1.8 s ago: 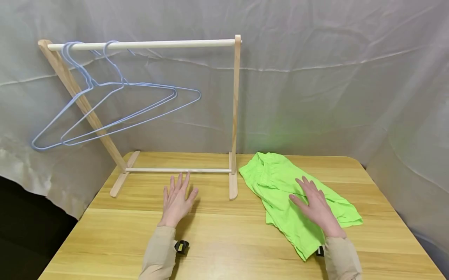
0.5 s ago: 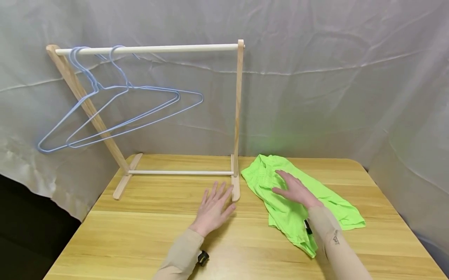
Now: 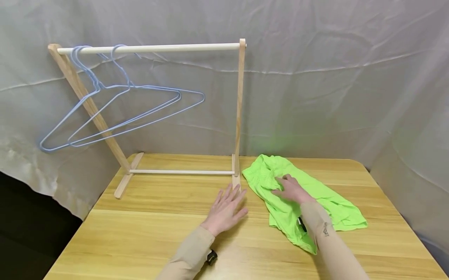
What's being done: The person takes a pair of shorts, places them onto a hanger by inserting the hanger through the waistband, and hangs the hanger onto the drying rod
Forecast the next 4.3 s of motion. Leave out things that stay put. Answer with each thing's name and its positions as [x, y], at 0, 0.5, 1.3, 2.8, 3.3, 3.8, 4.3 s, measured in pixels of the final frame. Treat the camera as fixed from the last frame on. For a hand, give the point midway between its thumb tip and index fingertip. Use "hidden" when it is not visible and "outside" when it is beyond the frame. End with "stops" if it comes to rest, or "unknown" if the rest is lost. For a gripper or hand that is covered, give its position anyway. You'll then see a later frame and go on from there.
neon green shorts: [297, 204] [299, 207] [300, 215] [269, 218] [260, 220] [253, 163] [250, 166]
left hand: [247, 199] [252, 202] [260, 211] [229, 188] [227, 172] [192, 116] [182, 124]
right hand: [274, 184] [278, 186] [285, 196] [289, 180] [299, 185] [320, 124] [311, 123]

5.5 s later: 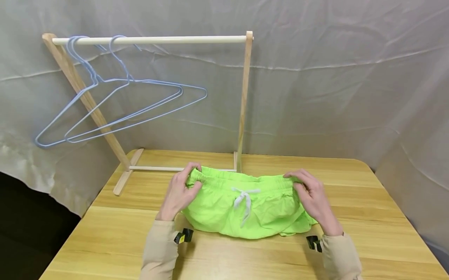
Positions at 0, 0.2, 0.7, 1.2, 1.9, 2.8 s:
left hand: [201, 178] [201, 177] [199, 172] [194, 172] [198, 194] [154, 124]
right hand: [291, 179] [295, 184] [302, 188] [303, 177] [292, 190] [288, 192]

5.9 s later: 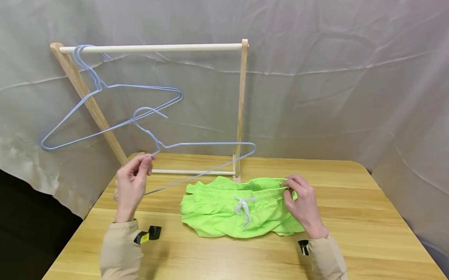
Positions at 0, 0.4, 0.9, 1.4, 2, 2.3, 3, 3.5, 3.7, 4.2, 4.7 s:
light blue wire hanger: [161, 156] [188, 169] [193, 171] [203, 176] [218, 179] [222, 179] [236, 185] [242, 186] [245, 186] [251, 189] [253, 191]
left hand: [154, 158] [178, 170] [182, 172] [190, 174] [205, 177] [210, 178] [224, 182] [230, 184] [232, 185] [237, 187] [239, 188]
right hand: [288, 189] [289, 188] [289, 188] [286, 189] [283, 191] [282, 190] [279, 190] [279, 189] [278, 190] [273, 190] [269, 188]

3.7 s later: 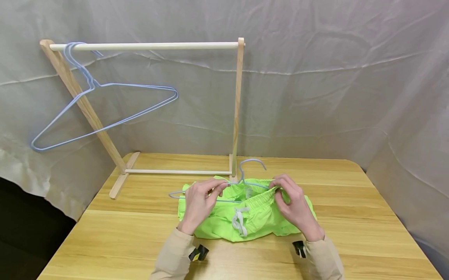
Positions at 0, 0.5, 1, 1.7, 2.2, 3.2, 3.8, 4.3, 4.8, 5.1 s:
light blue wire hanger: [242, 187] [248, 190] [250, 191] [251, 192] [259, 191] [273, 182] [280, 179] [280, 179] [282, 179] [284, 179]
left hand: [229, 186] [234, 188] [236, 189] [237, 189] [239, 186] [252, 203] [253, 205] [251, 207] [246, 211] [243, 206]
right hand: [275, 190] [270, 190] [266, 188] [259, 190] [263, 189] [276, 180] [282, 178] [283, 178] [284, 178] [287, 177]

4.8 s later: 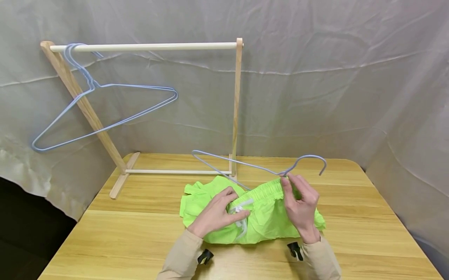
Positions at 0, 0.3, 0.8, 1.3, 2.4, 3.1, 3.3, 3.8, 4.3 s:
light blue wire hanger: [281, 179] [283, 178] [296, 175] [296, 175] [282, 180] [270, 188] [267, 189] [264, 190] [260, 191]
left hand: [245, 210] [242, 205] [219, 205] [208, 188] [188, 178] [193, 179] [197, 181] [210, 185] [217, 188]
right hand: [283, 177] [285, 176] [300, 173] [301, 173] [286, 180] [274, 188] [271, 189] [267, 189] [264, 191]

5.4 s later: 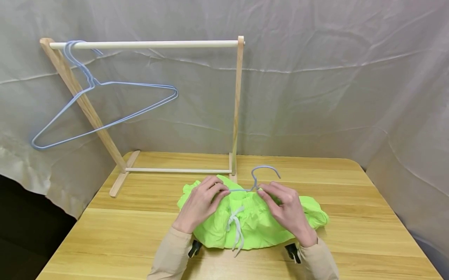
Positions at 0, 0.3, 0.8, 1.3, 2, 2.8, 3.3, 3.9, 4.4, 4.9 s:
neon green shorts: [249, 217] [248, 215] [246, 212] [246, 210] [244, 207] [245, 206] [244, 206] [242, 198] [235, 187] [216, 172]
light blue wire hanger: [254, 194] [251, 189] [244, 184] [239, 179] [237, 175] [236, 173] [237, 171] [232, 160] [221, 145] [196, 123]
left hand: [230, 193] [225, 188] [217, 181] [211, 178] [203, 178] [201, 175] [202, 174] [197, 166] [183, 155] [156, 136]
right hand: [259, 192] [263, 189] [270, 187] [275, 184] [281, 182] [286, 180] [288, 177] [285, 165] [288, 153] [281, 133]

